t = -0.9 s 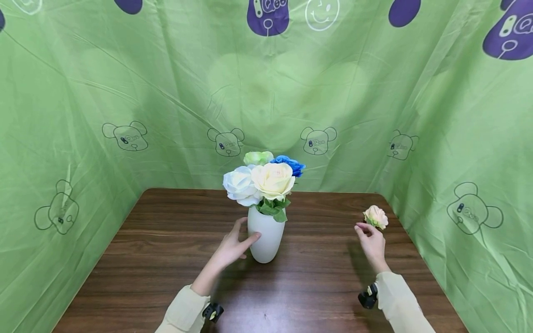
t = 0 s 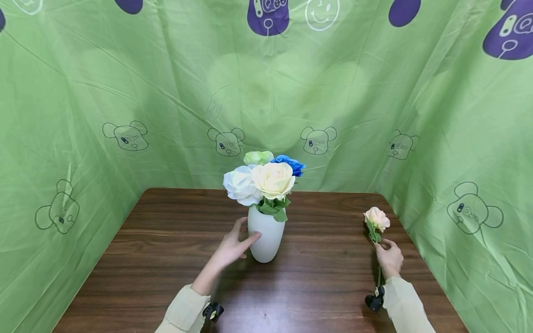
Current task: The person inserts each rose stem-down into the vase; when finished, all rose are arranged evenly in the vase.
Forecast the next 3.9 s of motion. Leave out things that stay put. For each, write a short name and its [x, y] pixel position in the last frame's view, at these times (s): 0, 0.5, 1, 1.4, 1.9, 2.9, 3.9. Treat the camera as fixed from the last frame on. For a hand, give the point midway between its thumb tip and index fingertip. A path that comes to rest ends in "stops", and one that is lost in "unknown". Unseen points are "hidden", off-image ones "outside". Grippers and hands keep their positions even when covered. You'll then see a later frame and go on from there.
peach rose: [376, 222] [372, 223] [356, 216] [345, 203] [335, 182] [357, 133] [340, 129]
right hand: [382, 243] [372, 246] [356, 237] [345, 228] [337, 217] [337, 180] [310, 173]

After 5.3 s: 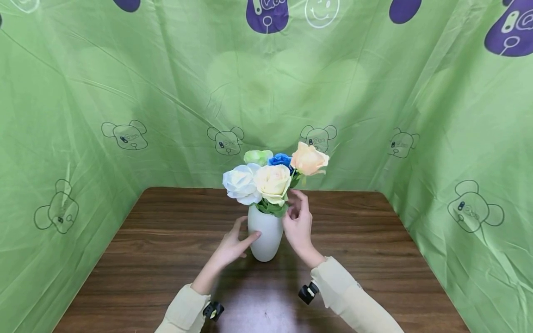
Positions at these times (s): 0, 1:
peach rose: [308, 162] [302, 183]

